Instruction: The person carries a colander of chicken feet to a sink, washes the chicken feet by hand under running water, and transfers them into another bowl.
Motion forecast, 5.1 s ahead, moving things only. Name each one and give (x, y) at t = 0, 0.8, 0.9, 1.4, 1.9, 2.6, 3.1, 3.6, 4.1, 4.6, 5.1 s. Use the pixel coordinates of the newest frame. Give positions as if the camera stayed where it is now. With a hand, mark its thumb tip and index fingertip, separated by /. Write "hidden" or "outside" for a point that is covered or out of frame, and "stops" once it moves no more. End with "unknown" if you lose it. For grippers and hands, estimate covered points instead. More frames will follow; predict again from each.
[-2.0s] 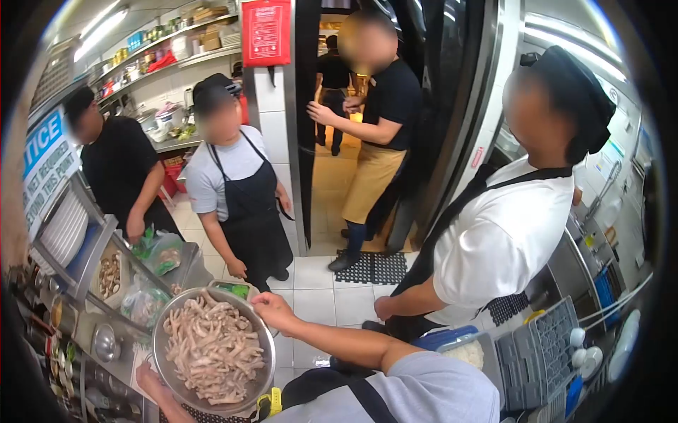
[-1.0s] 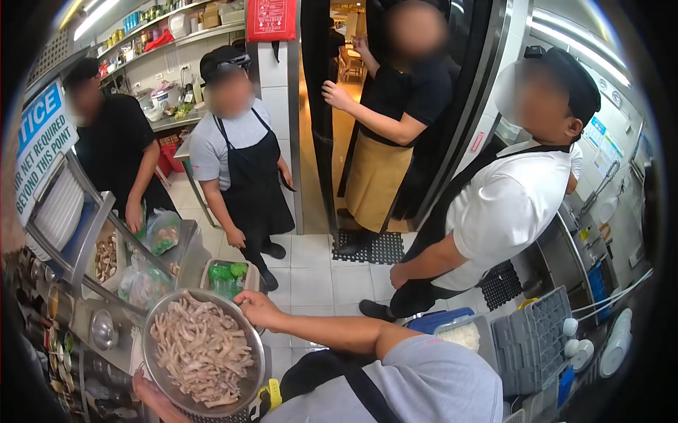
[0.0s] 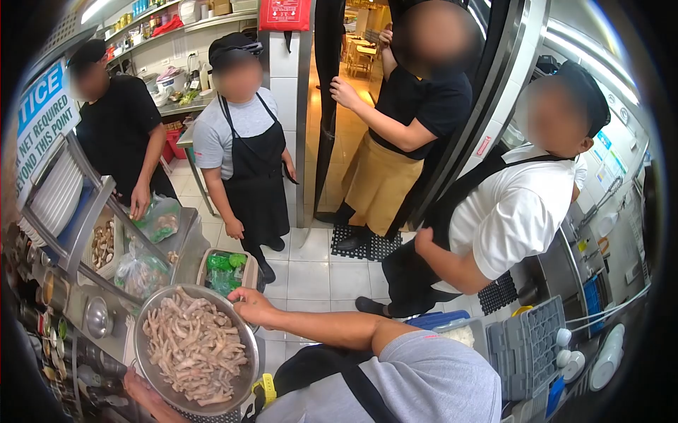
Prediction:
two-handled steel colander of chicken feet: (196, 349) (189, 356) (188, 358) (194, 360) (192, 365) (197, 365) (219, 373) (227, 367) (209, 359) (201, 367) (199, 363)
left hand: (128, 368)/(132, 369) (123, 373)/(125, 371) (122, 376)/(125, 375) (125, 380)/(128, 378) (122, 382)/(126, 384) (126, 383)/(130, 385) (148, 418)/(151, 413) (158, 418)/(164, 420) (140, 406)/(143, 402) (137, 409)/(139, 406) (134, 406)/(138, 411)
right hand: (236, 306)/(230, 299) (226, 318)/(221, 312) (225, 320)/(220, 313) (235, 322)/(230, 317) (232, 324)/(228, 316) (235, 319)/(232, 300) (255, 313)/(244, 297) (259, 307)/(246, 292) (244, 296)/(234, 283) (231, 308)/(223, 299) (233, 306)/(226, 293)

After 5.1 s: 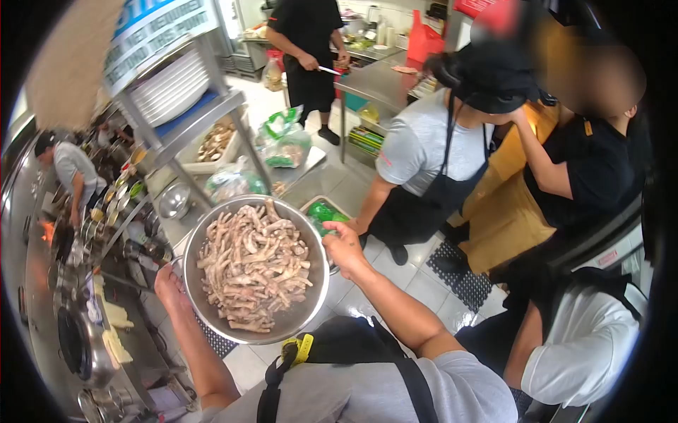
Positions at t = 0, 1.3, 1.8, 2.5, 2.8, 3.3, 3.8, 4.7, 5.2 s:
two-handled steel colander of chicken feet: (255, 269) (343, 185) (326, 172) (324, 182) (318, 189) (307, 184) (280, 221) (278, 215) (365, 187)
left hand: (163, 268)/(164, 274) (245, 176)/(248, 187) (281, 143)/(279, 146) (277, 153)/(275, 156) (266, 162)/(265, 163) (245, 165)/(249, 166) (206, 209)/(207, 211) (211, 203)/(212, 205) (300, 169)/(300, 171)
right hand: (323, 239)/(323, 226) (401, 165)/(397, 161) (372, 182)/(376, 179) (372, 190)/(375, 188) (367, 192)/(369, 191) (356, 180)/(356, 179) (330, 203)/(330, 204) (328, 199)/(329, 198) (409, 182)/(407, 181)

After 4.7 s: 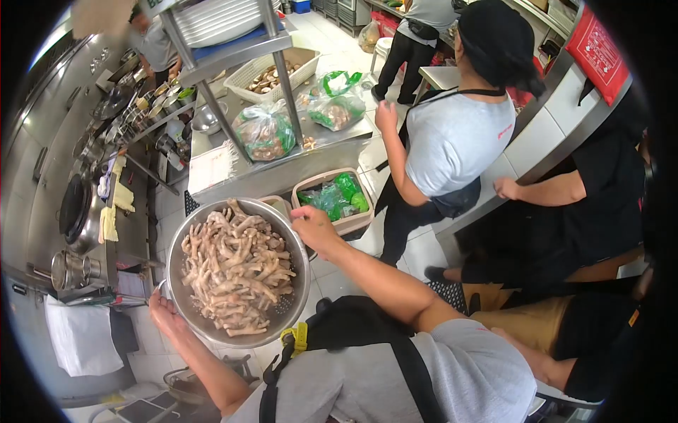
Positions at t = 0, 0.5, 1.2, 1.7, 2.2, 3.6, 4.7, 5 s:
two-handled steel colander of chicken feet: (237, 272) (343, 188) (388, 101) (379, 79) (374, 88) (349, 14) outside outside
left hand: (155, 290)/(158, 291) (235, 194)/(236, 200) (310, 92)/(310, 92) (311, 78)/(310, 78) (316, 92)/(314, 93) (309, 8)/(311, 10) outside outside
right hand: (294, 224)/(293, 212) (404, 157)/(398, 150) (435, 94)/(431, 91) (412, 66)/(407, 65) (406, 65)/(399, 64) (369, 7)/(365, 8) outside outside

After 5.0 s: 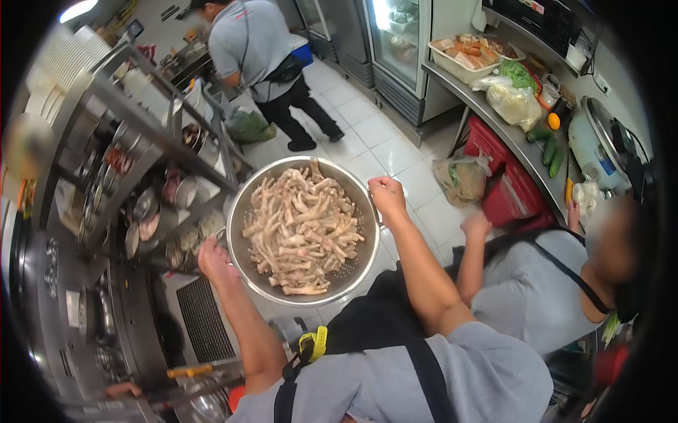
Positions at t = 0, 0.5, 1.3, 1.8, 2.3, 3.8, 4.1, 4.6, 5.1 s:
two-handled steel colander of chicken feet: (302, 231) (291, 158) (316, 54) (312, 21) (290, 18) (255, 10) (271, 14) (270, 15) (263, 14)
left hand: (211, 236)/(213, 236) (219, 146)/(219, 145) (263, 44)/(264, 45) (270, 17)/(271, 19) (254, 14)/(255, 17) (223, 12)/(226, 12) (217, 45)/(211, 49) (223, 51)/(218, 55) (220, 13)/(225, 14)
right hand: (372, 183)/(370, 185) (339, 104)/(338, 107) (344, 23)/(345, 25) outside/(333, 0) outside outside outside outside outside

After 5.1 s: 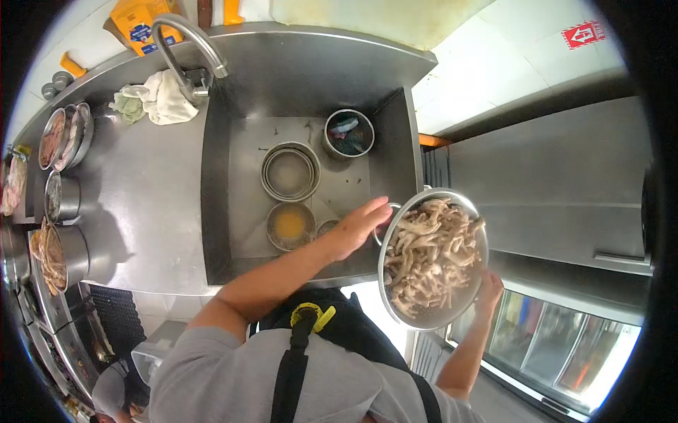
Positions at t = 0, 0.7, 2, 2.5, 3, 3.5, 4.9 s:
two-handled steel colander of chicken feet: (433, 259) (295, 167) (267, 159) stops
steel gooseneck faucet: (175, 26) (175, 26) hidden hidden hidden hidden (144, 29)
left hand: (383, 203)/(389, 204) (233, 115)/(239, 123) (241, 193)/(239, 186) (225, 349)/(231, 323) (325, 383)/(341, 368) (341, 330)/(370, 317) (214, 86)/(221, 77)
right hand: (485, 268)/(481, 272) (355, 184)/(358, 180) outside outside outside outside (377, 377)/(377, 373)

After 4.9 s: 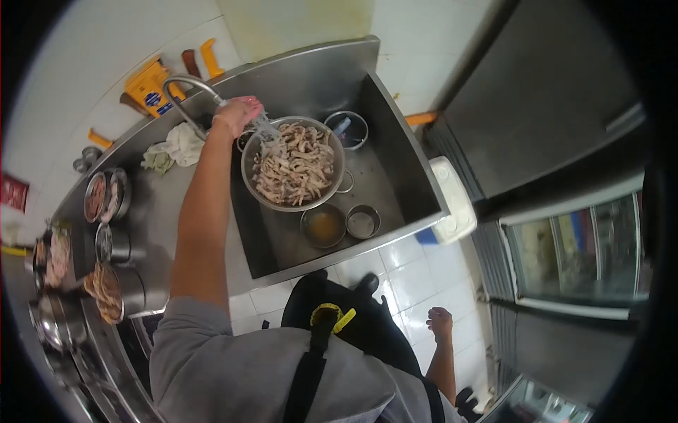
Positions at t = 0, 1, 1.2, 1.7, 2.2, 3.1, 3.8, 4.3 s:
large empty steel strainer bowl: hidden (194, 295) (194, 295) (192, 310) (180, 318) (183, 357) (376, 187) (383, 179)
steel gooseneck faucet: (182, 80) (189, 60) stops
left hand: (251, 100)/(253, 95) (220, 362)/(218, 359) (203, 343)/(201, 342) (184, 306)/(177, 318) (159, 323)/(149, 325) (183, 402)/(168, 391) (151, 277)/(134, 279) (187, 183)/(176, 170)
right hand: (431, 313)/(431, 311) (224, 360)/(202, 345) (192, 346)/(170, 330) (185, 316)/(163, 298) (190, 325)/(167, 305) (199, 297)/(207, 272) (403, 250)/(400, 236) (368, 233)/(370, 228)

